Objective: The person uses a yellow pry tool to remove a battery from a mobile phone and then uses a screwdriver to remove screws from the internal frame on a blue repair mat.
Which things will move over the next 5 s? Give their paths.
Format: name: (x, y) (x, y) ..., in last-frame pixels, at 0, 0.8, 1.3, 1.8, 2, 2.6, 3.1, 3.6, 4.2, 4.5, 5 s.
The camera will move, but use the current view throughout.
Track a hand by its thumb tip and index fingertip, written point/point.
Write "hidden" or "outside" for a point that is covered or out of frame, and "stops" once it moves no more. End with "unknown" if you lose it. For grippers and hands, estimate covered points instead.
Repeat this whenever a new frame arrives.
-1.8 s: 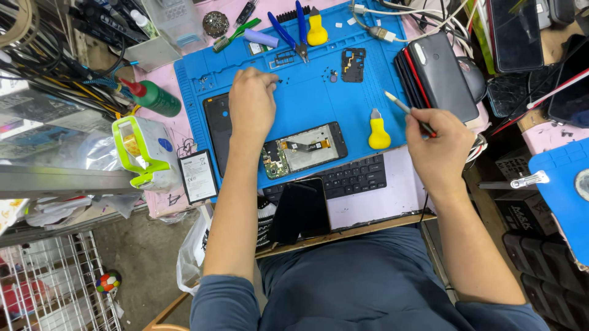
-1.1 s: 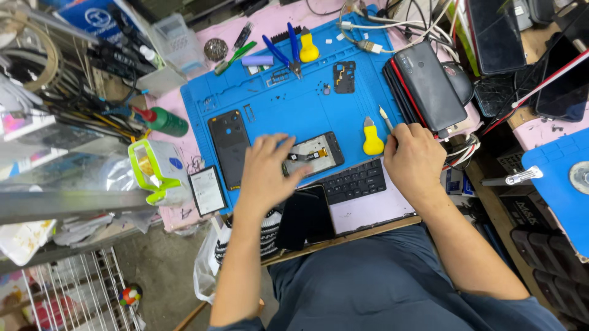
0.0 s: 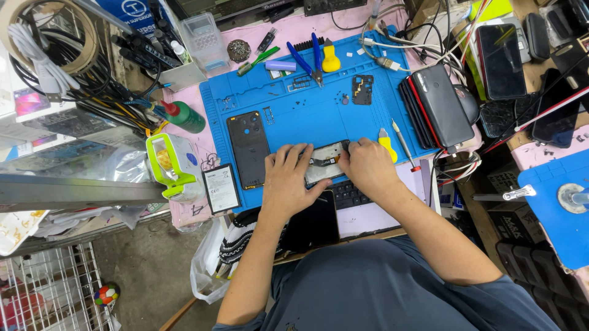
narrow black phone speaker cover: (346, 146) (357, 143) (378, 117) (364, 119) stops
yellow pry tool: (387, 145) (387, 145) (387, 145) (387, 145) (387, 145) (389, 128) (354, 57) (356, 63) stops
left hand: (330, 184)/(310, 148) (330, 183)/(310, 147) (329, 183)/(309, 147) (329, 183)/(309, 147) (329, 183)/(308, 147) (328, 184)/(308, 147) (328, 184)/(309, 148) (329, 182)/(308, 145) (311, 190)/(298, 141) (318, 187)/(305, 133) (310, 185)/(294, 149)
right hand: (342, 152)/(355, 156) (361, 147)/(364, 147) (380, 112)/(382, 107) (368, 120)/(372, 121) (373, 118)/(379, 119) (379, 139)/(389, 124) (349, 69)/(357, 58) (365, 101)/(366, 93) (364, 181)/(363, 166) (366, 183)/(364, 171) (370, 180)/(366, 168)

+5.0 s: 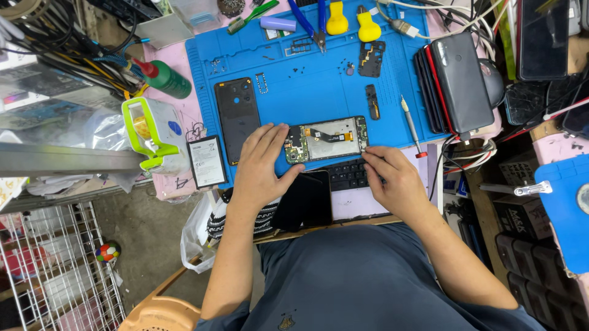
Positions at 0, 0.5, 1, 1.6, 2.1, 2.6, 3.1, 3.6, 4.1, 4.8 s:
left hand: (301, 168)/(285, 127) (300, 168)/(285, 130) (298, 168)/(285, 128) (297, 169)/(281, 127) (297, 169)/(282, 128) (297, 168)/(279, 130) (297, 169)/(278, 128) (297, 168)/(281, 127) (297, 169)/(281, 128) (300, 169)/(276, 114)
right hand: (367, 166)/(364, 154) (367, 142)/(366, 133) (357, 125)/(358, 123) (354, 127)/(361, 122) (328, 136)/(326, 130) (305, 140)/(303, 134) (308, 141)/(308, 137) (352, 129)/(346, 128) (338, 142)/(324, 115) (358, 164)/(349, 129)

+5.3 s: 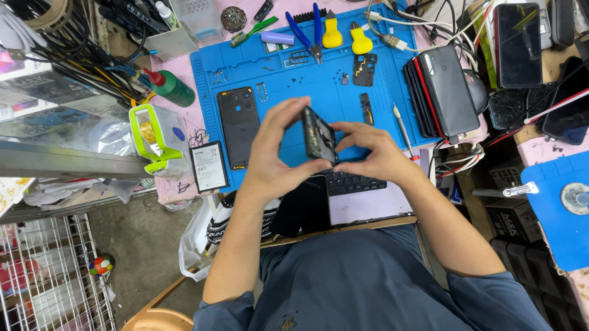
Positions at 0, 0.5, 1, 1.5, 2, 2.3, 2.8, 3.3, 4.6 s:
opened phone frame with circuit board: (320, 137) (351, 137) (347, 139) (340, 137) (341, 135) (333, 135) (306, 131) (315, 127) (312, 120)
left hand: (328, 166)/(303, 102) (361, 175)/(344, 124) (359, 177)/(346, 144) (358, 171)/(344, 142) (351, 167)/(337, 126) (343, 165)/(327, 115) (309, 129)/(281, 88) (317, 123)/(291, 85) (325, 146)/(286, 88)
right hand: (337, 171)/(339, 151) (350, 172)/(353, 131) (356, 169)/(362, 127) (353, 166)/(347, 121) (350, 168)/(341, 119) (343, 170)/(339, 110) (347, 169)/(357, 146) (337, 172)/(337, 155) (333, 164)/(332, 151)

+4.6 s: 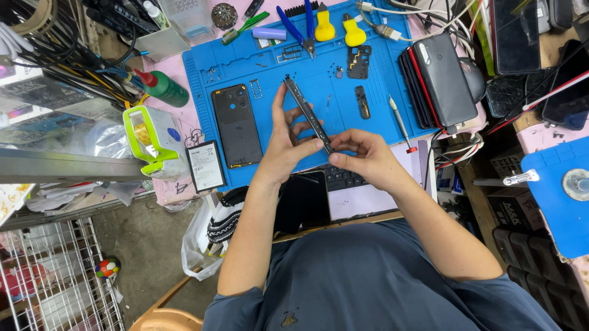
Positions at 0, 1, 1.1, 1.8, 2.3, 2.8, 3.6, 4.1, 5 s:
opened phone frame with circuit board: (309, 116) (311, 139) (314, 136) (320, 114) (327, 113) (324, 115) (318, 119) (314, 118) (326, 118)
phone display panel with flex cable: hidden (302, 149) (303, 143) (304, 114) (304, 113) (303, 107) (286, 109) (282, 109) (292, 124)
left hand: (323, 142)/(282, 85) (281, 109)/(277, 88) (288, 110)/(273, 86) (327, 156)/(294, 102) (326, 150)/(286, 99) (318, 139)/(311, 138) (334, 162)/(307, 123) (328, 157)/(311, 129) (299, 122)/(283, 94)
right hand: (332, 159)/(331, 147) (336, 181)/(335, 165) (335, 176)/(336, 163) (338, 161)/(338, 141) (347, 155)/(345, 138) (336, 164)/(348, 133) (330, 172)/(353, 133) (324, 175)/(346, 134) (348, 167)/(341, 134)

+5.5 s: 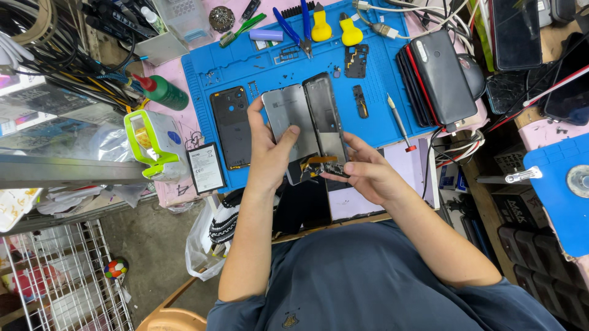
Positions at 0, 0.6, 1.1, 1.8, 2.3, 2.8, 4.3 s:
opened phone frame with circuit board: (326, 121) (337, 113) (340, 113) (350, 112) (356, 113) (331, 117) (319, 131)
phone display panel with flex cable: (291, 129) (293, 122) (300, 121) (271, 122) (226, 130) (164, 164) (199, 163)
left hand: (296, 126)/(269, 95) (321, 161)/(261, 98) (312, 150)/(268, 108) (288, 145)/(229, 113) (247, 154)/(184, 126) (161, 172)/(141, 156) (292, 151)/(287, 133)
right hand: (348, 165)/(333, 132) (350, 155)/(339, 126) (338, 164)/(339, 125) (344, 160)/(345, 123) (355, 158)/(352, 124) (345, 155)/(332, 133) (349, 149)/(325, 142)

